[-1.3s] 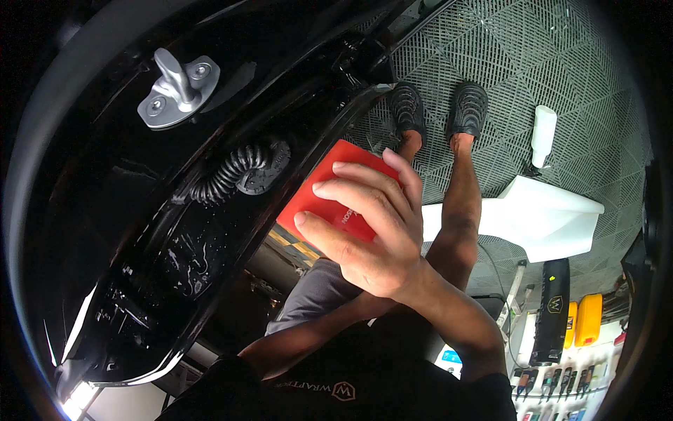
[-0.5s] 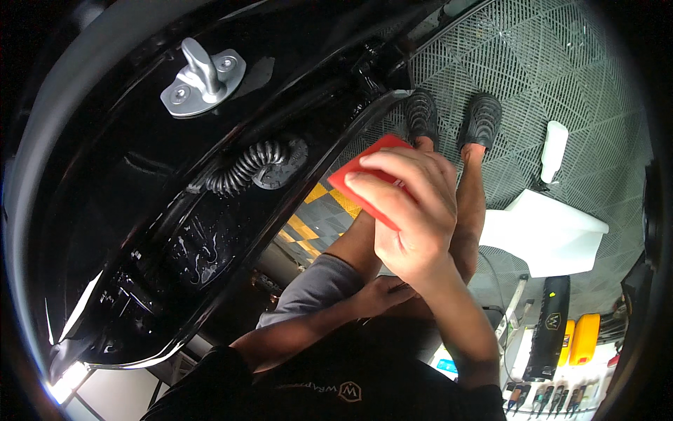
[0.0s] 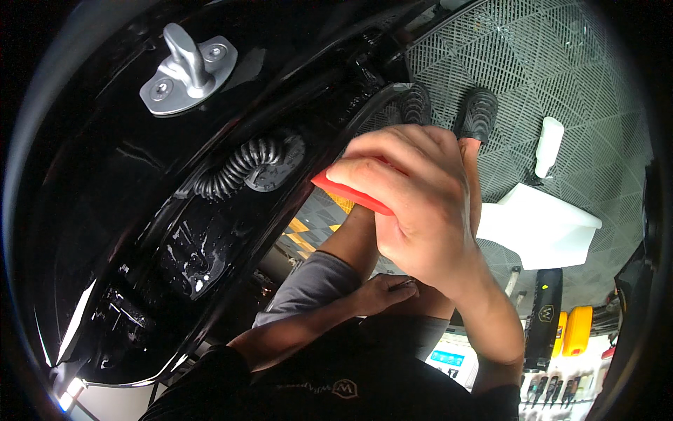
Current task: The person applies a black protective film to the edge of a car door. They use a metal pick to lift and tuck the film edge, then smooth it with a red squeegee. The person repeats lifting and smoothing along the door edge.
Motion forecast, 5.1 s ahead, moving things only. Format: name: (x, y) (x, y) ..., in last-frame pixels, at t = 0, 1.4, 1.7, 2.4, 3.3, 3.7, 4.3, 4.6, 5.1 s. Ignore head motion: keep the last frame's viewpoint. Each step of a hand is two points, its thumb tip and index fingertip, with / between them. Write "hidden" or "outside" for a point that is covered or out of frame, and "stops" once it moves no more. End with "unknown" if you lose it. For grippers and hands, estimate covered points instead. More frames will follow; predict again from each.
red squeegee: (357, 189) (356, 170) (371, 154) (354, 240) (367, 210) (354, 221) (357, 197) (368, 202) (361, 192)
thin metal pick: (402, 284) (392, 286) (392, 281) hidden hidden (384, 283) (392, 285) (398, 282) (400, 285)
left hand: (413, 290)/(414, 288) (404, 294)/(403, 297) (405, 289)/(403, 291) (398, 287)/(399, 283) (398, 293)/(398, 291) (402, 291)/(403, 290) (407, 291)/(408, 292) (409, 292)/(410, 293) (412, 294)/(409, 296)
right hand: (371, 191)/(344, 175) (361, 176)/(338, 164) (372, 169)/(353, 154) (364, 238)/(341, 152) (373, 227)/(366, 197) (372, 214)/(348, 187) (393, 197)/(344, 169) (385, 196)/(349, 176) (372, 188)/(336, 178)

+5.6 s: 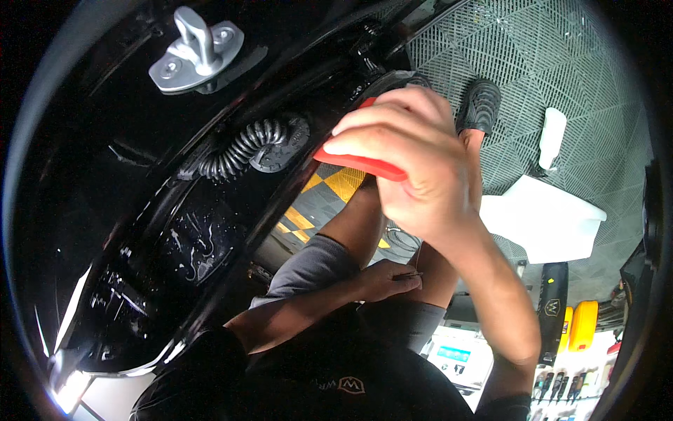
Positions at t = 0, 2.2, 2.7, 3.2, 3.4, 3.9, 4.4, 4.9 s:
red squeegee: (363, 153) (325, 250) (320, 278) (345, 222) (350, 227) (334, 237) (361, 223) (341, 216)
thin metal pick: (407, 276) hidden hidden (423, 268) (422, 264) hidden hidden hidden
right hand: (368, 158)/(340, 150) (326, 270)/(287, 259) (319, 283)/(288, 272) (350, 218)/(317, 211) (354, 224)/(328, 221) (340, 238)/(316, 231) (368, 216)/(352, 200) (351, 208)/(324, 199)

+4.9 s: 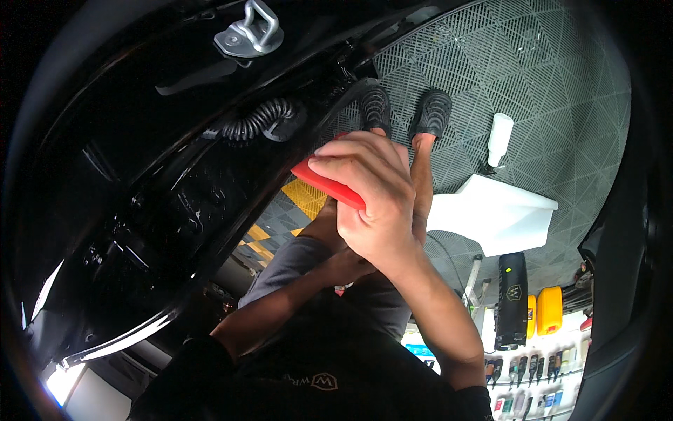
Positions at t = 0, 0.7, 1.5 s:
red squeegee: (328, 181) (345, 189) (383, 207)
left hand: (378, 263)/(380, 250) (385, 255)/(386, 248) (383, 246)/(382, 234)
right hand: (334, 177)/(318, 163) (347, 190)/(335, 168) (389, 212)/(374, 191)

